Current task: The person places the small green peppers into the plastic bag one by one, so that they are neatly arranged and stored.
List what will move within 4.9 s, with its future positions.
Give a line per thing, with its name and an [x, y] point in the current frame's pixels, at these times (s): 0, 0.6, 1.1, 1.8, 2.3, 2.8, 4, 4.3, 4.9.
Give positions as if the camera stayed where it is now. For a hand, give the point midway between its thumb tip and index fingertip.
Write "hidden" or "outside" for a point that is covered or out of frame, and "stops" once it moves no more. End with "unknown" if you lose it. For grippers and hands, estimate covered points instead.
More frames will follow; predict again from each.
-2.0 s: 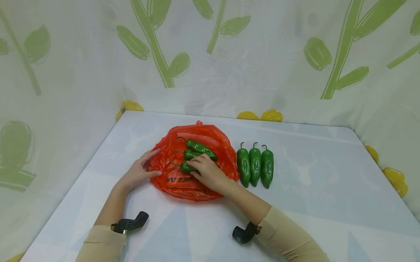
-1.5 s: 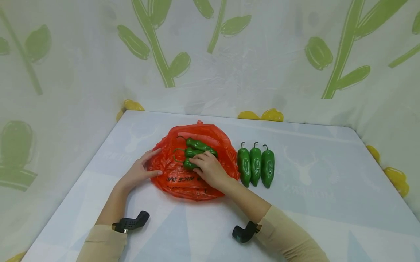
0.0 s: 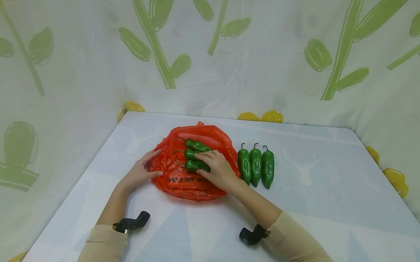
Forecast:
small green pepper: [268, 168] [268, 168] [268, 168] [268, 168] [268, 168] [267, 167] [273, 166] [273, 164] [274, 162]
right hand: [194, 164] [202, 162] [213, 160] [236, 156] [254, 158] [259, 161] [267, 161] [269, 161] [271, 160]

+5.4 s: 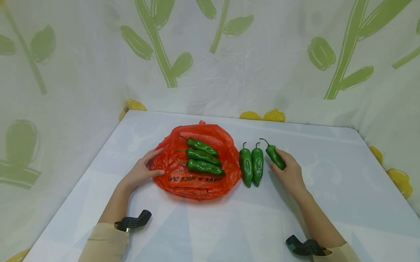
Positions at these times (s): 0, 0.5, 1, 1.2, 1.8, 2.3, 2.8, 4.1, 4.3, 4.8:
small green pepper: [276, 158] [275, 155] [266, 153] [258, 153] [236, 154] [222, 159] [203, 175] [197, 181] stops
right hand: [273, 156] [271, 153] [260, 152] [253, 152] [230, 154] [215, 160] [204, 168] [198, 184] [200, 181] [205, 175]

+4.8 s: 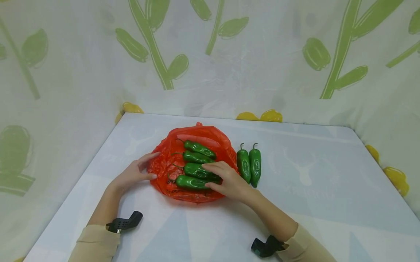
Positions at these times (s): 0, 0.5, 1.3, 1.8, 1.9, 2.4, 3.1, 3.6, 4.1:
small green pepper: [255, 166] [255, 166] [255, 166] [255, 166] [255, 166] [256, 166] [259, 163] [261, 160] [262, 157]
right hand: [202, 178] [214, 173] [238, 166] [243, 165] [244, 164] [248, 162] [255, 161] [259, 159] [260, 157]

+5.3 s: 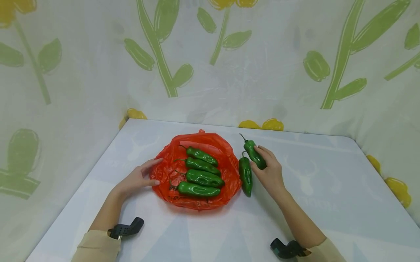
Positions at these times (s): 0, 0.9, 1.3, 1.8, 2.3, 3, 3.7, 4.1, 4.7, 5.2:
small green pepper: [255, 155] [228, 152] [212, 155] [201, 156] [201, 158] [202, 158] stops
right hand: [251, 155] [223, 153] [207, 156] [198, 158] [196, 158] [198, 158] [198, 164] [204, 166] [220, 166] [232, 168]

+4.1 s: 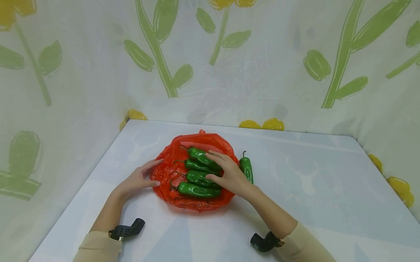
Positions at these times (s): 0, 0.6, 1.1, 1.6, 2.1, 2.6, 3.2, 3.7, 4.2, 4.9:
small green pepper: [246, 172] [246, 172] [246, 172] [246, 172] [248, 175] [251, 173] [253, 172] [255, 169] [257, 164] [254, 159]
right hand: [205, 166] [221, 166] [233, 169] [240, 174] [243, 174] [245, 174] [249, 172] [253, 170] [254, 165] [252, 160]

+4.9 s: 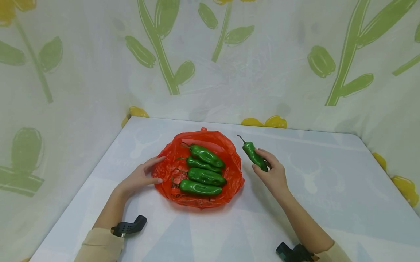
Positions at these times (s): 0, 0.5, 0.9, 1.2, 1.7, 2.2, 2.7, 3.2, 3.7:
small green pepper: [256, 157] [244, 156] [231, 157] [221, 160] [206, 168] [202, 176] stops
right hand: [254, 158] [242, 158] [227, 160] [218, 163] [204, 173] [200, 182] [199, 186] [200, 185] [206, 180]

